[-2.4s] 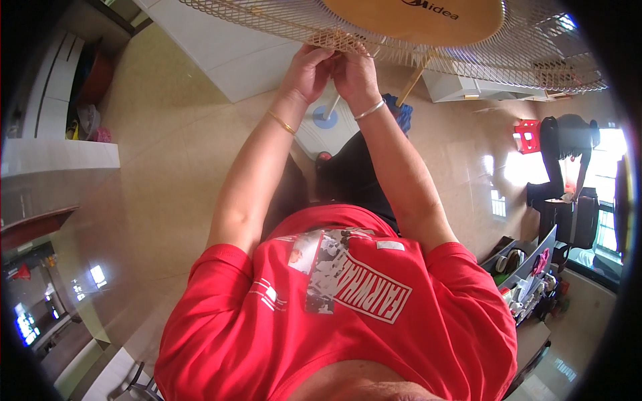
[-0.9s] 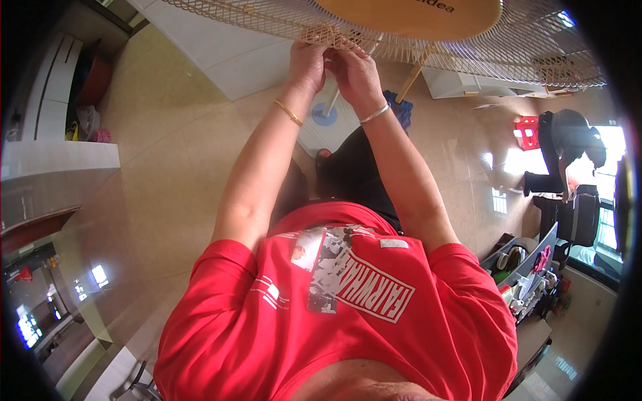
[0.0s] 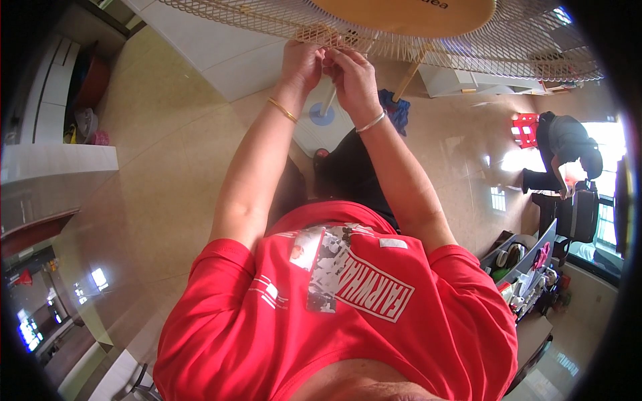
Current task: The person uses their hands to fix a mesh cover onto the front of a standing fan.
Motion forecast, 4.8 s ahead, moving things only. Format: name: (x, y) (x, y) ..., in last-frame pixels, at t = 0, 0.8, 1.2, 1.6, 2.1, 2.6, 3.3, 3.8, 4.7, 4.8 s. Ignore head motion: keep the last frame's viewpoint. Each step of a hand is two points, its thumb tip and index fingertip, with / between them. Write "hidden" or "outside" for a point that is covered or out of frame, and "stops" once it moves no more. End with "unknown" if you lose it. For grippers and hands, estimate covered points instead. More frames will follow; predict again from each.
wire mesh fan cover with orange badge: (401, 25) (407, 25) (409, 25) (413, 23) (421, 22) (438, 11) (396, 15) (380, 10) (429, 21) (428, 20)
left hand: (326, 35)/(325, 29) (326, 37)/(324, 34) (327, 36)/(324, 31) (322, 34)/(323, 29) (326, 36)/(326, 32) (331, 33)/(332, 30) (319, 40)/(328, 37) (313, 40)/(318, 43) (321, 27)/(325, 25) (320, 26)/(324, 24)
right hand: (335, 54)/(329, 50) (339, 49)/(332, 47) (337, 50)/(331, 48) (338, 48)/(333, 44) (342, 51)/(336, 50) (345, 46)/(339, 44) (338, 52)/(333, 51) (337, 49)/(336, 50) (346, 49)/(343, 41) (346, 50)/(342, 41)

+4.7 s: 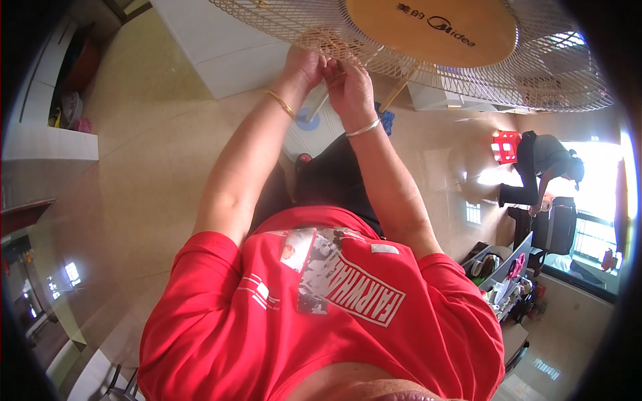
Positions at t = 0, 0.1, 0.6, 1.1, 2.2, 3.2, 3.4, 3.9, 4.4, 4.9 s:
wire mesh fan cover with orange badge: (429, 38) (428, 38) (417, 36) (412, 36) (402, 41) (401, 44) (402, 44) (392, 44) (386, 42) (381, 36)
right hand: (345, 57)/(343, 49) (345, 58)/(342, 49) (345, 54)/(341, 47) (347, 54)/(343, 47) (349, 55)/(343, 50) (348, 35)/(339, 35) (350, 32)/(339, 33) (353, 29)/(342, 32) (348, 30)/(338, 32) (350, 31)/(336, 32)

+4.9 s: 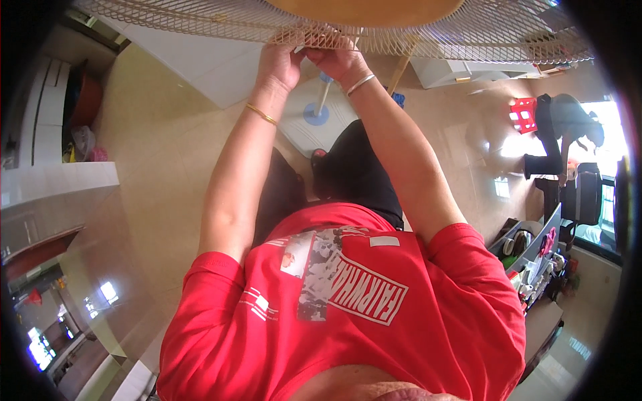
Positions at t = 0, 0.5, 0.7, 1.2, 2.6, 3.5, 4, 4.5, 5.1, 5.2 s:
wire mesh fan cover with orange badge: (363, 19) (354, 24) (337, 23) (274, 9) (244, 7) (246, 8) (319, 13) (362, 18) stops
right hand: (329, 20)/(316, 25) (320, 21)/(308, 25) (318, 21)/(308, 26) (311, 20)/(305, 24) (314, 20)/(297, 17) (311, 19)/(297, 16) (317, 22)/(302, 22) (334, 20)/(312, 20) (320, 23)/(311, 21) (317, 21)/(310, 20)

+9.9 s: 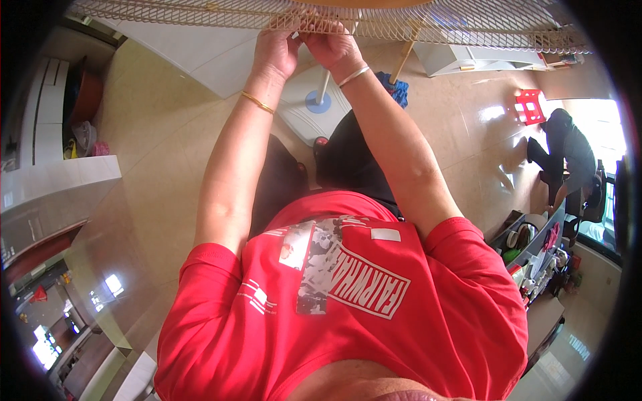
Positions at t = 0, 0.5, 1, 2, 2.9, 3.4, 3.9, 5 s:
wire mesh fan cover with orange badge: (356, 13) (355, 14) (355, 13) (354, 14) (341, 13) (339, 13) (338, 12) (333, 13)
right hand: (326, 10)/(311, 6) (325, 7)/(309, 7) (321, 5)/(308, 6) (323, 6)/(313, 3) (314, 3)/(304, 4) (314, 3)/(304, 6) outside/(304, 4) (310, 1)/(297, 5)

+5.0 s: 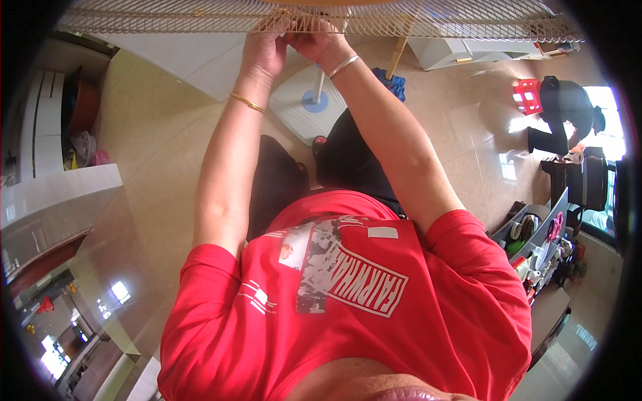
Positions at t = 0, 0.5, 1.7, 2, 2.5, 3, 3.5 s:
wire mesh fan cover with orange badge: (323, 12) (323, 10) outside outside outside outside outside
right hand: (299, 1)/(286, 6) (313, 33)/(308, 29) (302, 65)/(303, 32) (303, 63)/(305, 30) (303, 61)/(301, 28) stops

